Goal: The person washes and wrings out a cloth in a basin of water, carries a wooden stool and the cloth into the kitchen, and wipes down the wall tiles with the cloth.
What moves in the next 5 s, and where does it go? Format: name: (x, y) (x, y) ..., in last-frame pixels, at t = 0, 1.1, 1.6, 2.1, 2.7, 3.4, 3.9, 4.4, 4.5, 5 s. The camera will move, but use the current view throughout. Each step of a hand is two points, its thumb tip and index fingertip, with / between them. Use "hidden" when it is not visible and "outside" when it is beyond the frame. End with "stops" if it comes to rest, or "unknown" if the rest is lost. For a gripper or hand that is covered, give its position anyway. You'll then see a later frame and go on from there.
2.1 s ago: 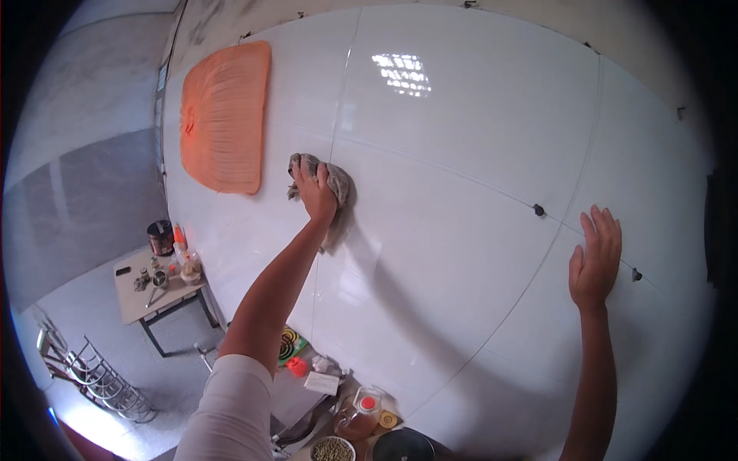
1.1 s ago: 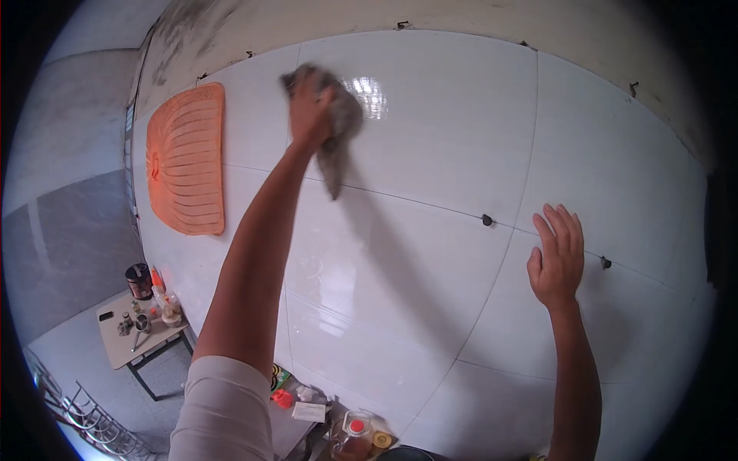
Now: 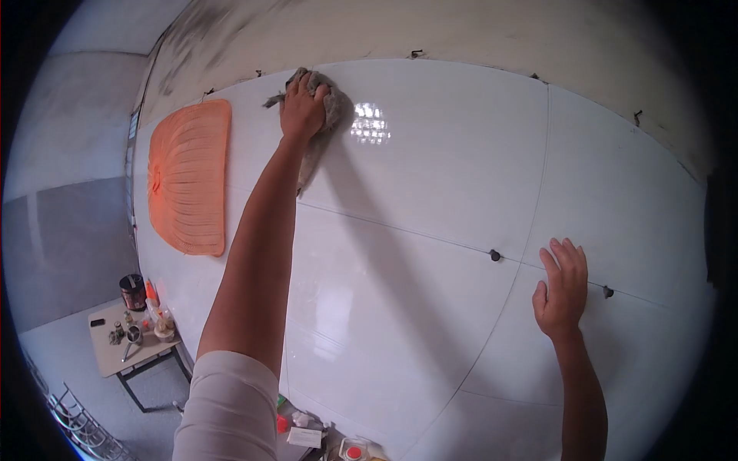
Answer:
gray cloth: (314, 106) (353, 95) (331, 98) (528, 125) (442, 103) (398, 109) (508, 119) (387, 97) (411, 99) (319, 110)
left hand: (325, 87)/(308, 73) (360, 88)/(356, 67) (340, 81)/(325, 65) (540, 139)/(540, 104) (465, 93)/(450, 64) (422, 95)/(410, 66) (525, 123)/(527, 91) (406, 90)/(397, 61) (434, 97)/(430, 65) (329, 98)/(321, 75)

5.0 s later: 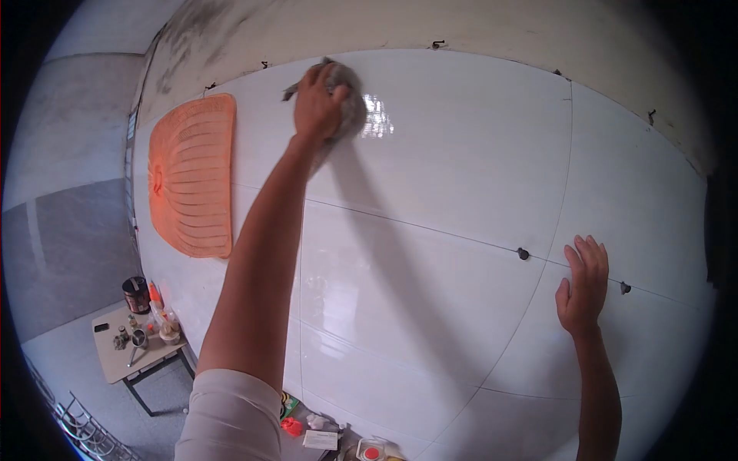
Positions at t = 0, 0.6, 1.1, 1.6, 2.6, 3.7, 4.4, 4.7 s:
gray cloth: (333, 101) (536, 110) (617, 228) (566, 238) (619, 117) (641, 156) (681, 170) (689, 184)
left hand: (345, 89)/(334, 64) (550, 116)/(546, 80) (624, 241)/(629, 225) (572, 167)/(577, 192) (505, 203)/(516, 162) stops
right hand: (571, 281)/(570, 250) (567, 278)/(569, 250) (560, 280)/(564, 257) (560, 272)/(570, 241) (607, 125)/(614, 115) (617, 163)/(625, 146) (665, 172)/(668, 160) (678, 197)/(683, 183)

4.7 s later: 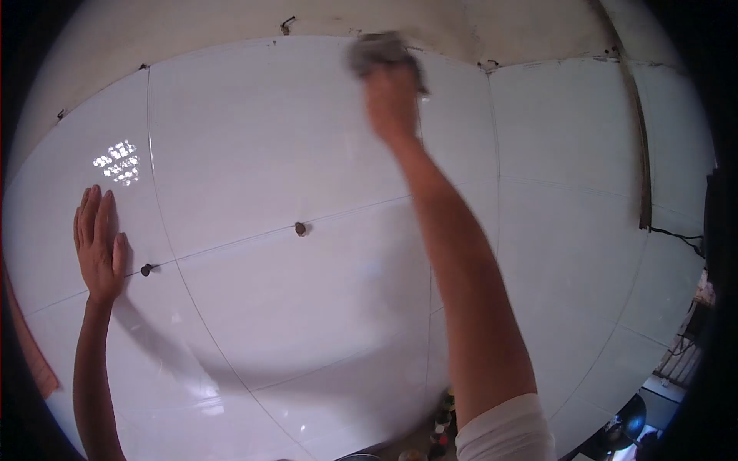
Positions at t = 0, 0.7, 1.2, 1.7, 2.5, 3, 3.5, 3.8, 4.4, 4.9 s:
gray cloth: (385, 62) (372, 236) (369, 192) (178, 138) (136, 155) (411, 111) (437, 193) (442, 176) stops
left hand: (117, 231)/(107, 192) (115, 230)/(107, 193) (116, 229)/(108, 193) (115, 232)/(105, 196) (108, 233)/(88, 197) (105, 237)/(97, 195) stops
right hand: (371, 85)/(376, 67) (365, 259)/(363, 230) (371, 215)/(364, 192) (173, 183)/(157, 168) (136, 192)/(124, 176) (390, 132)/(406, 117) (405, 175)/(438, 175) (410, 160)/(441, 157) stops

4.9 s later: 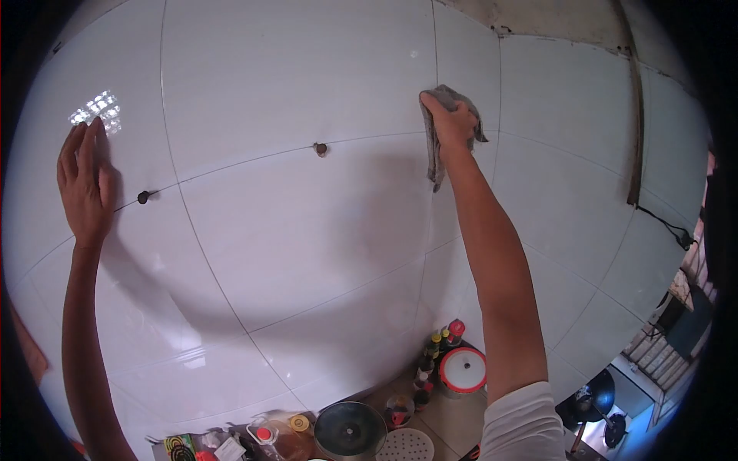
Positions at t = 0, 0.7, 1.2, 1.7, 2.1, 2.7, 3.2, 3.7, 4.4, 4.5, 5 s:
gray cloth: (450, 120) (456, 126) (424, 102) (364, 34) (359, 37) (376, 38) (376, 53) (377, 60) (280, 81) (304, 73) (323, 21)
right hand: (425, 99)/(451, 106) (431, 122)/(452, 112) (381, 101)/(410, 88) (324, 50)/(347, 25) (319, 51)/(344, 28) (345, 57)/(359, 32) (342, 64)/(362, 45) (338, 88)/(359, 59) (279, 121)/(263, 92) (306, 105)/(291, 79) (280, 35)/(321, 8)

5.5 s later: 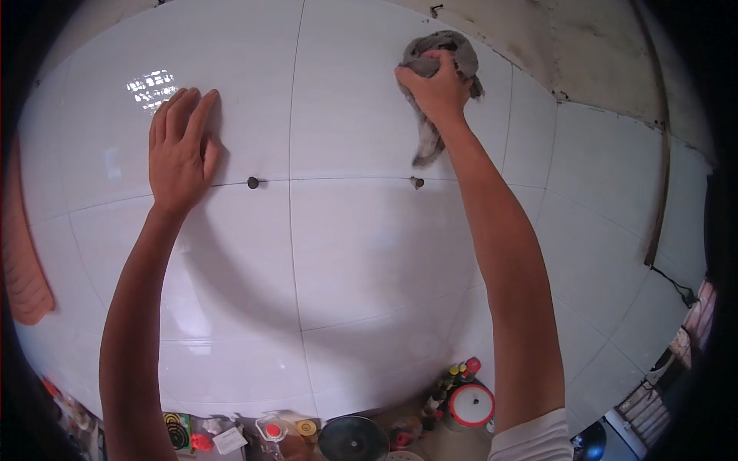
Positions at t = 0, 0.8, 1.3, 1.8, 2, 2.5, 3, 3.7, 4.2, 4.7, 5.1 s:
gray cloth: (439, 69) (435, 71) (265, 91) (349, 55) (312, 50) (382, 114) (307, 223) (322, 211) (315, 319) (199, 41) (310, 31)
right hand: (395, 75)/(425, 55) (395, 71)/(425, 54) (259, 129)/(249, 102) (307, 66)/(327, 43) (266, 83)/(266, 63) (360, 134)/(361, 111) (304, 239)/(298, 230) (307, 227)/(315, 208) (317, 324)/(314, 316) (182, 66)/(188, 44) (305, 49)/(306, 30)

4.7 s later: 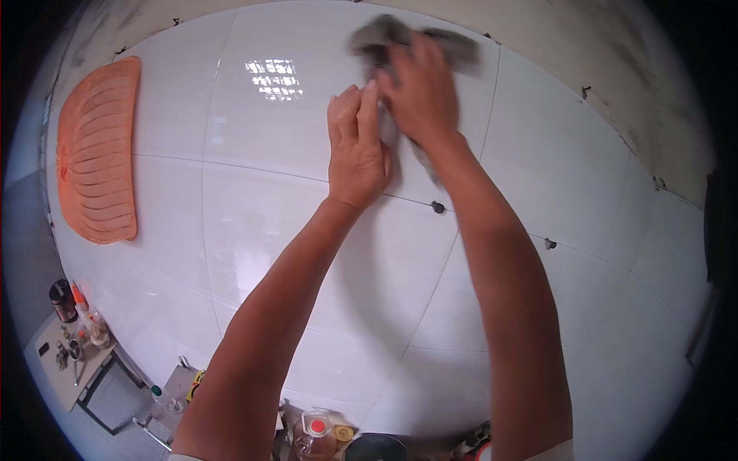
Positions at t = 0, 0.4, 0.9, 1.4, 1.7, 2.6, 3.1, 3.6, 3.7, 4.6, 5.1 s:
gray cloth: (409, 55) (501, 86) (522, 129) (417, 136) (393, 142) (373, 121) (377, 114) (372, 110) (372, 110) (372, 108) (429, 166)
left hand: (369, 140)/(376, 86) (365, 140)/(366, 81) (379, 138)/(369, 88) (414, 165)/(414, 122) (373, 154)/(378, 113) (365, 73)/(366, 62) (382, 61)/(362, 61) (371, 62)/(355, 61) (369, 62)/(356, 61) (369, 64)/(356, 61) (439, 117)/(423, 98)
right hand: (389, 72)/(396, 53) (495, 100)/(497, 83) (509, 126)/(522, 117) (489, 112)/(482, 91) (507, 130)/(510, 108) (501, 131)/(506, 110) (501, 132)/(506, 110) (501, 134)/(506, 111) (501, 134)/(507, 111) (500, 133)/(505, 111) (509, 141)/(511, 115)

